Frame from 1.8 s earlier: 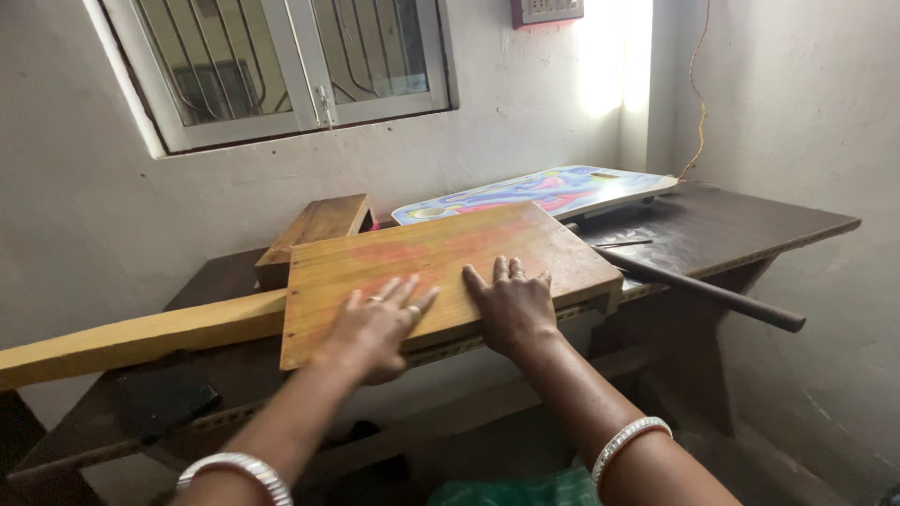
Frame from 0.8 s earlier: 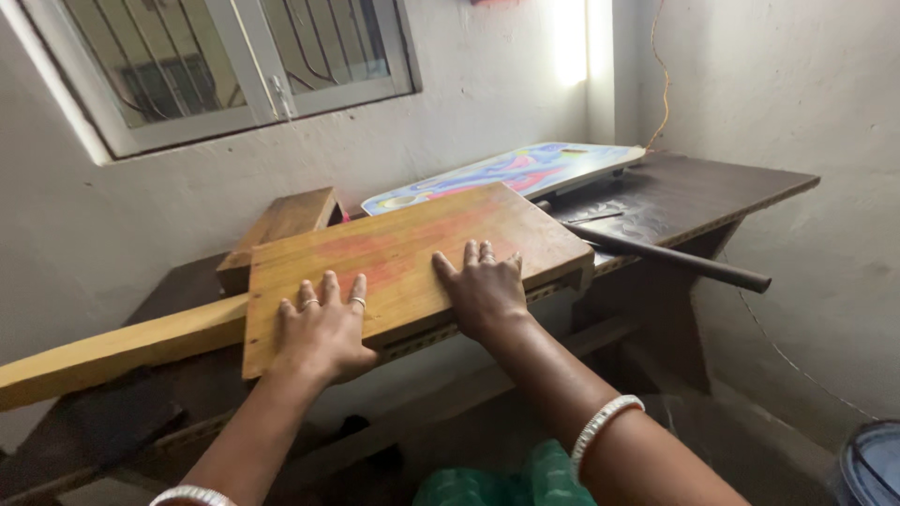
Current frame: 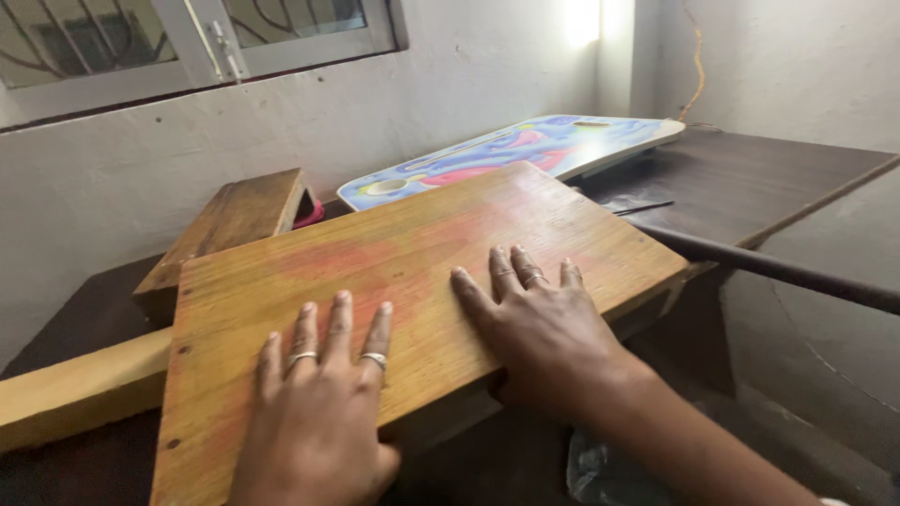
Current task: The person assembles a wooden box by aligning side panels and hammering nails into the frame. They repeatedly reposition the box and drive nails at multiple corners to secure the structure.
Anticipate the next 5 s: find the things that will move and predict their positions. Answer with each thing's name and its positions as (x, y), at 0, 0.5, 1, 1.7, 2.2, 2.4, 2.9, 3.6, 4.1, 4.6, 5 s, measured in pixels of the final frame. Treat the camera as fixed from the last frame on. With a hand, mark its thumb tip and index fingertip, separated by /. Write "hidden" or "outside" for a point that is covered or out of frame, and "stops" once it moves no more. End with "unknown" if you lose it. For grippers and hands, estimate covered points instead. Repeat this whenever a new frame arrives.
yellow wooden box frame with side panels: (408, 302) (417, 293) (430, 266) (407, 309) (419, 314) (416, 318) (407, 303) (423, 203) (417, 218) (427, 218) (438, 196)
left hand: (379, 446)/(378, 294) (334, 433)/(340, 321) (234, 450)/(245, 394) (262, 464)/(258, 408) (259, 480)/(245, 432) (246, 460)/(243, 429) (240, 475)/(239, 411) (5, 252)/(100, 167) (65, 228)/(121, 141) (130, 231)/(140, 99) (206, 193)/(178, 101)
right hand: (506, 389)/(456, 267) (404, 427)/(355, 282) (315, 471)/(303, 351) (299, 476)/(302, 362) (304, 465)/(289, 358) (301, 487)/(290, 366) (466, 356)/(425, 308) (447, 152)/(452, 151) (435, 155)/(423, 116) (423, 156)/(384, 77) (442, 118)/(372, 77)

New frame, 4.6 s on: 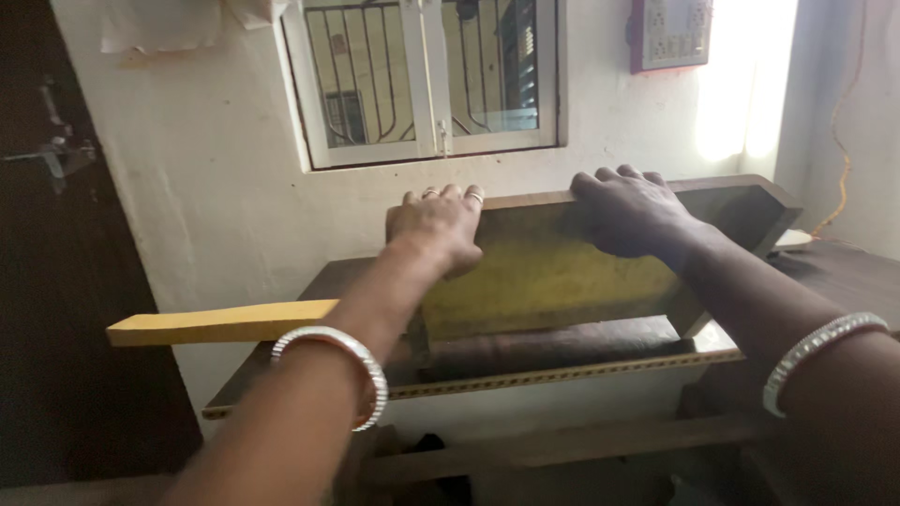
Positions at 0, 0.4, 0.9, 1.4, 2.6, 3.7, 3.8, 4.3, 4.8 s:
yellow wooden box frame with side panels: (584, 270) (592, 260) (588, 270) (585, 264) (589, 263) (562, 265) (559, 261) (543, 280) (546, 262)
left hand: (455, 244)/(470, 190) (477, 233)/(476, 190) (473, 212)/(475, 183) (477, 214)/(489, 171) (506, 236)/(495, 170) (524, 236)/(514, 170) (528, 239)/(515, 167) (586, 248)/(569, 172) (594, 247)/(585, 160)
right hand: (588, 237)/(576, 192) (605, 218)/(569, 190) (613, 212)/(581, 179) (604, 214)/(600, 175) (518, 230)/(513, 180) (569, 203)/(572, 190) (595, 195)/(583, 183) (583, 209)/(579, 165) (648, 202)/(643, 162)

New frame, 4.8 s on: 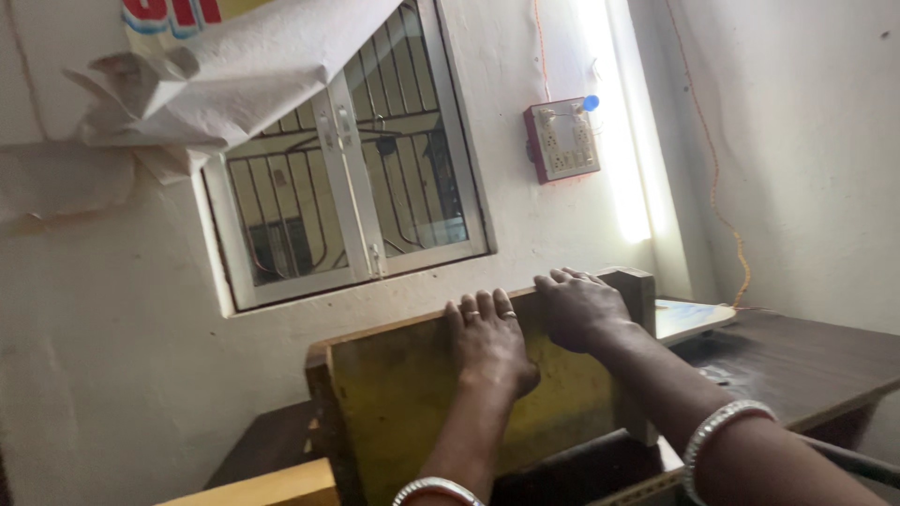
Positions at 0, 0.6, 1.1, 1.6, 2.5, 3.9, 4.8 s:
yellow wooden box frame with side panels: (481, 394) (474, 400) (473, 395) (471, 394) (492, 396) (511, 383) (513, 392)
left hand: (521, 369)/(492, 289) (546, 362)/(528, 283) (545, 360)/(531, 280) (553, 356)/(533, 281) (394, 369)/(379, 324) (413, 363)/(379, 345) (421, 382)/(382, 346)
right hand: (555, 317)/(541, 282) (560, 303)/(553, 273) (588, 308)/(577, 268) (593, 323)/(580, 266) (587, 314)/(578, 259) (424, 385)/(402, 334) (432, 391)/(402, 328)

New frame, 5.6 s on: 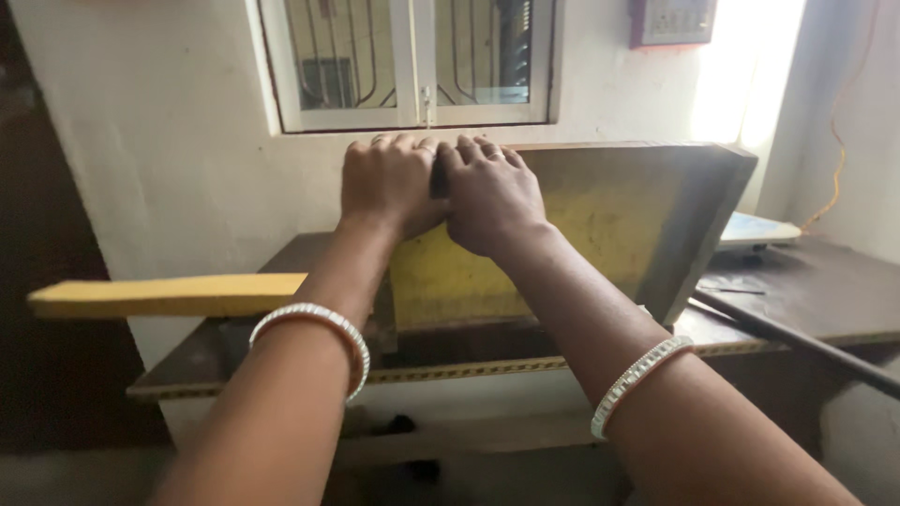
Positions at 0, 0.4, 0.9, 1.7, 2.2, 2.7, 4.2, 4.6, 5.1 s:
yellow wooden box frame with side panels: (541, 239) (525, 239) (496, 230) (496, 231) (477, 240) (476, 242) (480, 243) (469, 239) (480, 239)
left hand: (458, 203)/(427, 155) (446, 190)/(421, 151) (571, 214)/(559, 131) (573, 240)/(569, 135) (637, 184)/(640, 140) (650, 188)/(646, 139) (640, 178)/(644, 140) (635, 177)/(631, 145) (657, 198)/(638, 148)
right hand: (459, 209)/(447, 141) (576, 171)/(570, 158) (574, 173)/(575, 135) (701, 178)/(708, 160) (710, 187)/(728, 148) (722, 140)/(735, 152) (774, 199)/(773, 210) (771, 281)/(769, 280) (720, 310)/(718, 290)

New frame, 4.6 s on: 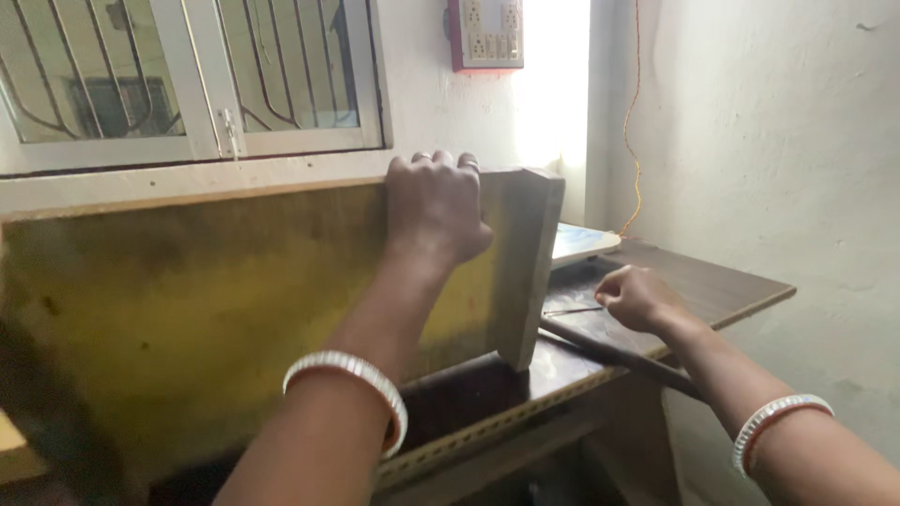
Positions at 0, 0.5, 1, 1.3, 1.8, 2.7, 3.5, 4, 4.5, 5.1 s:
yellow wooden box frame with side panels: (274, 323) (291, 320) (281, 317) (287, 313) (281, 312) (286, 314) (271, 316) (293, 301) (302, 290) (304, 294)
thin dark metal tool: (572, 311) (562, 323) (569, 242) (575, 167) (538, 151) hidden hidden hidden hidden hidden
left hand: (468, 217)/(457, 180) (495, 237)/(465, 184) (486, 232)/(464, 182) (496, 232)/(466, 177) (494, 227)/(472, 167) (482, 221)/(474, 162) (468, 219)/(472, 166) (453, 212)/(461, 167) (450, 240)/(461, 162) (435, 243)/(461, 158)
right hand: (598, 296)/(596, 294) (562, 327)/(556, 307) (554, 280)/(560, 274) (593, 163)/(594, 147) (552, 154)/(545, 150) (566, 186)/(569, 210) (543, 233)/(549, 234) (527, 234)/(532, 233) (523, 261)/(531, 259) (527, 214)/(532, 219)

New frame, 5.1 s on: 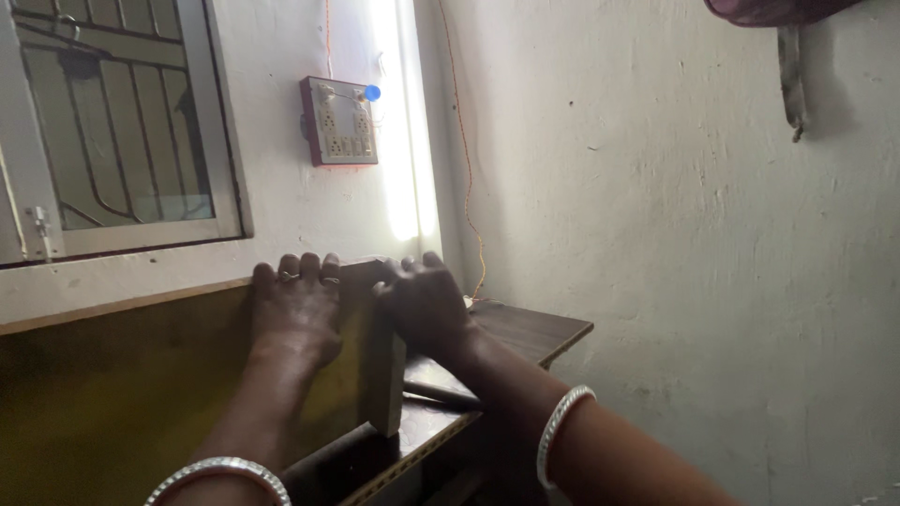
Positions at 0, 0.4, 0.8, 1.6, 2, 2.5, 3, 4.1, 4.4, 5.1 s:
yellow wooden box frame with side panels: (183, 401) (181, 392) (181, 393) (182, 396) (183, 390) (170, 401) (163, 407) (162, 399) (161, 399) (151, 415)
left hand: (309, 331)/(326, 258) (314, 334)/(328, 262) (324, 330)/(331, 263) (329, 338)/(332, 260) (325, 339)/(334, 264) (328, 339)/(331, 260) (329, 340)/(332, 261) (319, 341)/(328, 262) stops
right hand: (384, 298)/(389, 301) (381, 312)/(394, 312) (395, 324)/(404, 326) (392, 320)/(410, 332) (404, 323)/(413, 321) (396, 328)/(406, 326) (394, 333)/(407, 330) (397, 345)/(417, 348) (396, 339)/(406, 337) (395, 339)/(404, 333)

